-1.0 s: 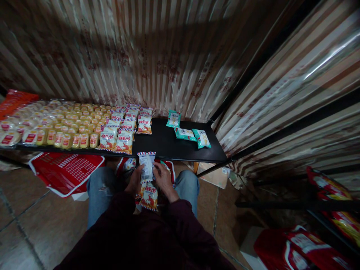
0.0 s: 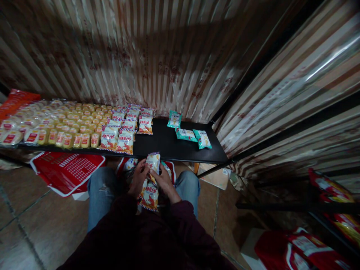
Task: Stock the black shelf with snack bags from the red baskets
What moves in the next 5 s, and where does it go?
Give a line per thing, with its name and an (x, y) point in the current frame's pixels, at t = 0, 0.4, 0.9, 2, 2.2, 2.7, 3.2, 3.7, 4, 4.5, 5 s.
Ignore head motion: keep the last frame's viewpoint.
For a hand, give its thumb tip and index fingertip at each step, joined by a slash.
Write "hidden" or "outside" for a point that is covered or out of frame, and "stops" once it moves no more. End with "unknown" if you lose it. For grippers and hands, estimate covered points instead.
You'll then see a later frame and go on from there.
white and orange snack bag with striped edges: (152, 166) (151, 164) (150, 156) (147, 135) (147, 133) (145, 132) (145, 131) (144, 131) (144, 134) stops
left hand: (149, 165)/(146, 159) (148, 163)/(148, 161) (149, 157)/(145, 151) (144, 140)/(142, 133) (144, 141)/(144, 133) (144, 142)/(145, 133) (144, 142)/(146, 133) (147, 143)/(148, 135) (148, 149)/(150, 141) (138, 173)/(140, 166) (141, 180)/(137, 171)
right hand: (151, 170)/(154, 162) (157, 164)/(154, 161) (159, 153)/(154, 158) (153, 135)/(151, 139) (153, 133)/(151, 137) (151, 132)/(151, 133) (151, 131)/(151, 129) (152, 136)/(152, 134) (153, 144)/(151, 141) (159, 163)/(155, 158) (152, 171)/(149, 166)

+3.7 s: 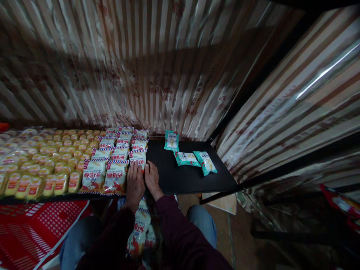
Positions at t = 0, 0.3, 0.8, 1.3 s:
left hand: (141, 176)/(142, 166) (143, 186)/(145, 174) (132, 223)/(134, 210) (136, 232)/(130, 217)
right hand: (147, 165)/(147, 161) (148, 177)/(146, 172) (158, 204)/(152, 197) (151, 217)/(146, 208)

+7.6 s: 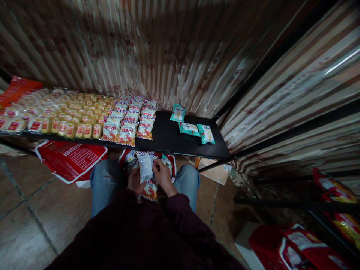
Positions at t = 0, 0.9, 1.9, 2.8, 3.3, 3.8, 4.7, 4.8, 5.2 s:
white and orange snack bag with striped edges: (145, 167) (150, 163) (150, 158) (148, 134) (147, 133) stops

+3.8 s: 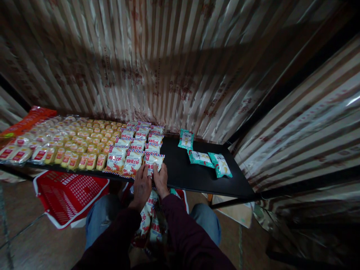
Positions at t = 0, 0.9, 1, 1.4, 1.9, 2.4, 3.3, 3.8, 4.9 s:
white and orange snack bag with striped edges: (156, 235) (156, 235) (156, 235) (156, 235) (156, 235) (156, 235) (154, 222) (155, 215) (157, 210)
left hand: (147, 176)/(148, 166) (150, 174)/(151, 165) (150, 174)/(151, 165) (151, 175)/(151, 166) (150, 210)/(158, 204) (149, 214)/(154, 208) (155, 228)/(152, 209) (153, 218)/(149, 202) (155, 211)/(152, 198)
right hand: (155, 164)/(157, 163) (153, 163)/(157, 159) (153, 163)/(158, 158) (155, 167)/(164, 161) (171, 190)/(170, 184) (173, 198)/(171, 191) (165, 217)/(160, 208) (160, 210)/(162, 199) (164, 206)/(164, 197)

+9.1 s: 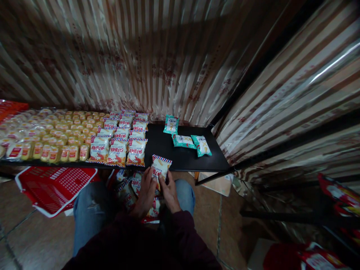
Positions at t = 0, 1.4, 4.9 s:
white and orange snack bag with striped edges: (160, 170) (162, 144) (156, 123)
left hand: (154, 179)/(153, 169) (157, 152)/(157, 143) (163, 142)/(163, 140)
right hand: (161, 175)/(162, 168) (163, 150)/(166, 147) (159, 142)/(158, 137)

